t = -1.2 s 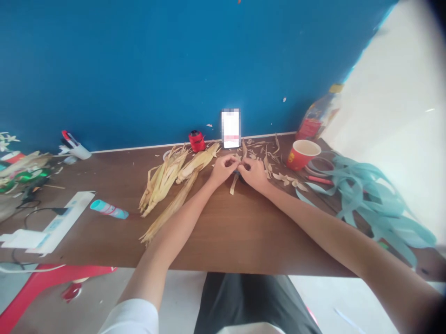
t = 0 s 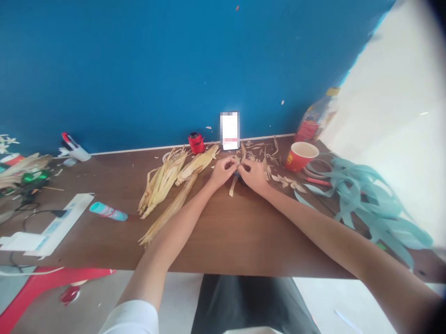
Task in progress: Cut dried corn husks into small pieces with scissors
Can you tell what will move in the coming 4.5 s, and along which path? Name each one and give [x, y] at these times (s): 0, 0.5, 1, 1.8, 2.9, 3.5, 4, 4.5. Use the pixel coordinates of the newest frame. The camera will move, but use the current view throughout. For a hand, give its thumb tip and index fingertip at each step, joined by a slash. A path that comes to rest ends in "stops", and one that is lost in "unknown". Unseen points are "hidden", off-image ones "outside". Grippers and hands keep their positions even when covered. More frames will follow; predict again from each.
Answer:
right hand: [240, 166]/[242, 173] [239, 166]/[239, 171] [240, 167]/[241, 173] [241, 166]/[243, 173] [244, 163]/[241, 157] [243, 164]/[238, 158] [238, 164]/[236, 161] [240, 162]/[238, 164]

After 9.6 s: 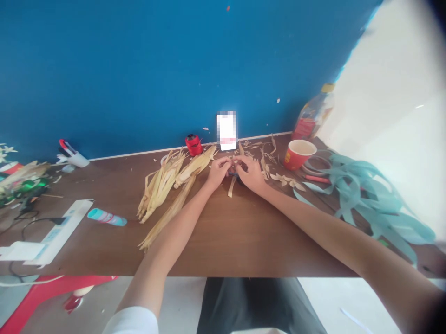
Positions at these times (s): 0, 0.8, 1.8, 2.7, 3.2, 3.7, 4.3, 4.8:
right hand: [237, 165]/[232, 160] [238, 164]/[234, 158] [235, 164]/[234, 170] [237, 164]/[234, 164] stops

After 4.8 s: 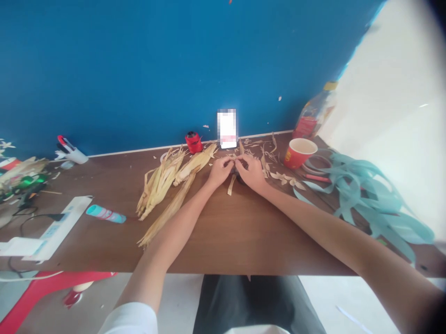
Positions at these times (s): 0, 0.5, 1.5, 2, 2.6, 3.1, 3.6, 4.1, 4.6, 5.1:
left hand: [232, 162]/[238, 162] [233, 162]/[239, 163] [236, 162]/[238, 166] [231, 163]/[232, 169] [235, 161]/[236, 165] [232, 165]/[232, 168] [232, 161]/[234, 165] [234, 163]/[239, 161] [237, 165]/[240, 161] [235, 160]/[235, 163]

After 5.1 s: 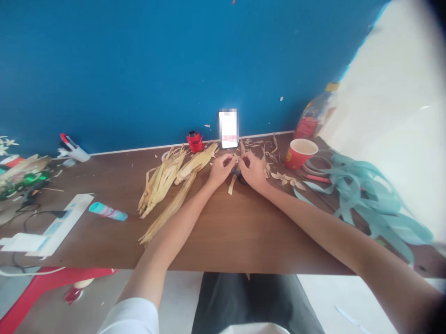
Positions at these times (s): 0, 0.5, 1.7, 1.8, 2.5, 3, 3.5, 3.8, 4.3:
long corn husk strip: [236, 172] [236, 172] [236, 172] [236, 172] [236, 172] [236, 172] [236, 172] [241, 168] [243, 162]
black-handled scissors: [240, 176] [240, 176] [240, 176] [240, 176] [240, 176] [240, 176] [247, 170] stops
left hand: [236, 159]/[236, 163] [235, 160]/[236, 164] [230, 165]/[234, 158] [229, 166]/[234, 160] [221, 167]/[225, 160] [223, 165]/[228, 156] [232, 167]/[234, 163] [244, 174]/[237, 172] [235, 166]/[236, 164]
right hand: [241, 159]/[240, 161] [239, 161]/[239, 164] [245, 163]/[243, 161] [253, 162]/[251, 160] [267, 166]/[267, 162] [245, 177]/[242, 172] [254, 171]/[249, 161] [255, 167]/[249, 157] [251, 169]/[246, 155]

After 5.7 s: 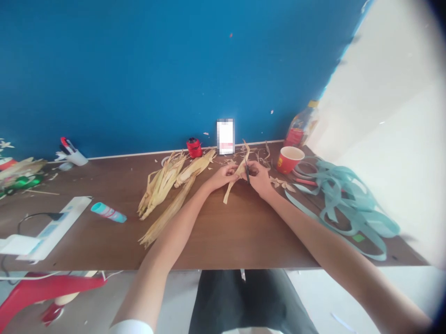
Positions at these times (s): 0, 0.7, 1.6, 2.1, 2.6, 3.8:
long corn husk strip: [239, 172] [231, 161] [231, 165] [233, 165] [233, 164] [231, 161]
black-handled scissors: [247, 171] [250, 173] [245, 180] [245, 179] [245, 178] [244, 174]
left hand: [240, 177]/[241, 170] [229, 168]/[231, 159] [228, 173]/[233, 159] [230, 175]/[236, 161] [229, 174]/[234, 159] [228, 164]/[225, 160]
right hand: [242, 175]/[244, 167] [243, 177]/[243, 172] [245, 186]/[244, 185] [242, 185]/[242, 183] [243, 186]/[242, 184] [241, 179]/[241, 176]

